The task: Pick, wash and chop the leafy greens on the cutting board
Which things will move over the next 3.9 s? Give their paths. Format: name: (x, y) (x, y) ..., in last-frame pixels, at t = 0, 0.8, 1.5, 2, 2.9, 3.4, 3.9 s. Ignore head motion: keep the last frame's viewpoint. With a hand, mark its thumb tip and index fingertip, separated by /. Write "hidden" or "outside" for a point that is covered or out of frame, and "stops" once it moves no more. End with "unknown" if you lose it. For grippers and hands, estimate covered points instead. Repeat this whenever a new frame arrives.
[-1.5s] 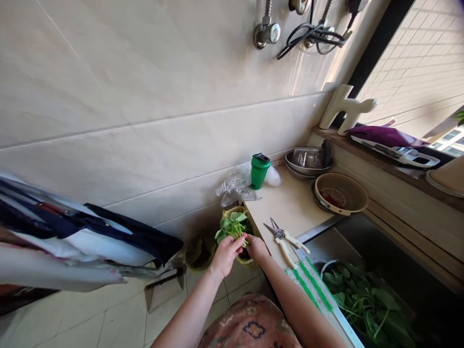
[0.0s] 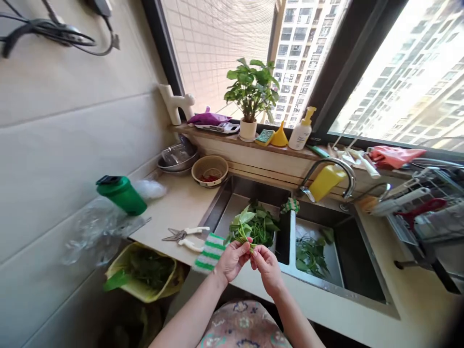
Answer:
bunch of leafy greens: (242, 228) (278, 228) (256, 226) (257, 221) (257, 217) (256, 223) hidden
bunch of leafy greens: (311, 255) (311, 255) (311, 255) (311, 255) (311, 255) (311, 255) (308, 243)
left hand: (249, 244)/(251, 241) (294, 244)/(291, 245) (257, 222)/(254, 227) (261, 229)/(257, 228) (258, 222)/(255, 222) (254, 227)/(249, 229) (309, 241)/(307, 243)
right hand: (253, 250)/(254, 256) (286, 248)/(285, 251) (261, 230)/(262, 234) (259, 230)/(259, 234) (300, 230)/(303, 236) (323, 263)/(323, 264) (311, 249)/(310, 250)

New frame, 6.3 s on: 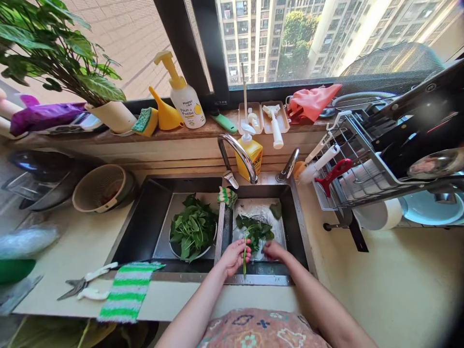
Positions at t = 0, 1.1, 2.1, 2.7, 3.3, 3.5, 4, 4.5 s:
bunch of leafy greens: (254, 231) (255, 236) (235, 221) (251, 231) (250, 233) (248, 225) (246, 232) (246, 225)
left hand: (250, 245)/(249, 243) (252, 260)/(247, 260) (227, 237)/(226, 238) (254, 248)/(251, 250) (239, 239)/(237, 243) (249, 239)/(250, 238) (259, 244)/(255, 248) (252, 240)/(250, 237)

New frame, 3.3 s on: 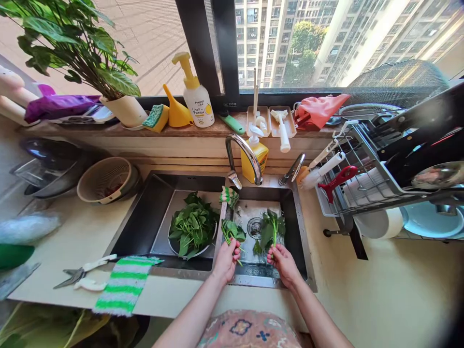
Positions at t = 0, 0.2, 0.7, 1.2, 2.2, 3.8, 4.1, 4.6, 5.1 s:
bunch of leafy greens: (252, 232) (251, 224) (248, 232) (248, 224) (235, 240) (219, 233) (223, 231) (214, 238) (207, 245)
loose dark green leaf: (278, 218) (278, 218) (278, 218) (278, 218) (278, 218) (278, 218) (264, 241) (247, 244) hidden
left hand: (240, 238)/(238, 242) (251, 238)/(250, 238) (260, 244)/(256, 248) (253, 240)/(251, 237) (250, 249)/(244, 252) (234, 246)/(234, 248) (237, 244)/(235, 246) (229, 251)/(228, 252) (224, 258)/(223, 258)
right hand: (270, 246)/(271, 248) (265, 251)/(263, 250) (262, 243)/(260, 254) (260, 250)/(258, 246) (257, 248)/(252, 253) (249, 236)/(250, 224) (263, 258)/(259, 251) (251, 263)/(252, 263) unknown

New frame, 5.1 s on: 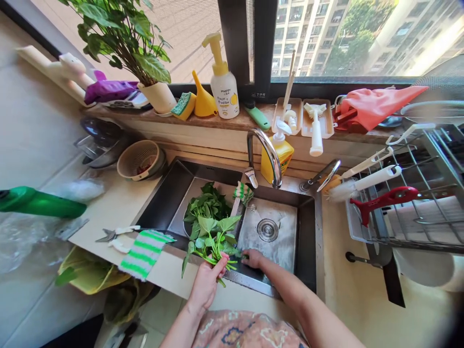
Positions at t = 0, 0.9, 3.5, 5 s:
bunch of leafy greens: (214, 239) (213, 230) outside (41, 266)
left hand: (228, 257)/(228, 255) (226, 245)/(226, 247) outside/(13, 316) (27, 288)/(41, 280)

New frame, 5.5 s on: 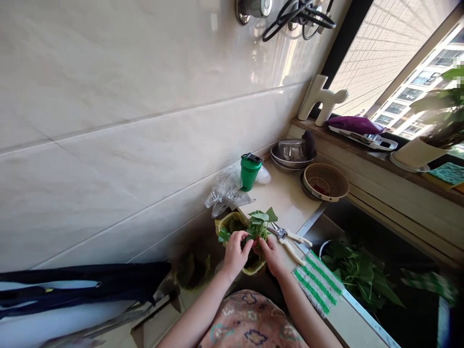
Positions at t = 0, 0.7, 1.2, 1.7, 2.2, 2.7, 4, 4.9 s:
bunch of leafy greens: (260, 225) (234, 225) (235, 227) (236, 228) (239, 233) (239, 238) (226, 253) (213, 241)
left hand: (251, 240)/(249, 234) (231, 226)/(232, 230) (235, 230)/(234, 232) (239, 237)/(237, 236) (241, 242)/(244, 239) (243, 246)/(247, 251) (228, 270)/(229, 268) (219, 252)/(220, 261)
right hand: (259, 238)/(256, 240) (250, 245)/(249, 245) (251, 246)/(250, 246) (251, 249)/(251, 251) (249, 255)/(247, 259) (256, 249)/(252, 250) (276, 214)/(278, 216) (253, 250)/(255, 254)

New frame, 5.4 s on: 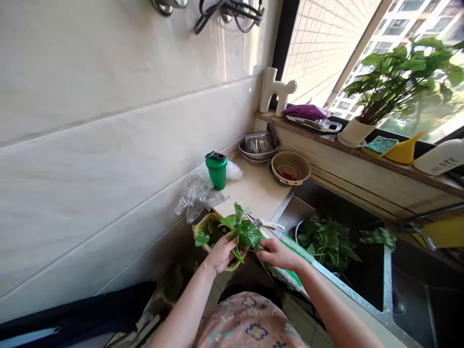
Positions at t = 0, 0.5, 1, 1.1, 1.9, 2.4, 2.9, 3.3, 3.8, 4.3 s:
bunch of leafy greens: (240, 232) (223, 239) (206, 240) (207, 240) (193, 240) (208, 233) (215, 235) (212, 239) (182, 240) (206, 230)
left hand: (241, 238)/(243, 236) (236, 250)/(234, 247) (220, 245)/(219, 247) (220, 246)/(219, 247) (206, 246)/(206, 248) (220, 245)/(220, 243) (224, 246)/(222, 247) (222, 251)/(220, 251) (192, 245)/(194, 245) (213, 239)/(213, 238)
right hand: (259, 254)/(266, 257) (241, 226)/(245, 236) (223, 257)/(225, 259) (224, 257)/(224, 259) (234, 237)/(238, 241) (223, 239)/(225, 242) (226, 247)/(225, 253) (233, 228)/(234, 233) (222, 244)/(223, 244) (216, 253)/(216, 253)

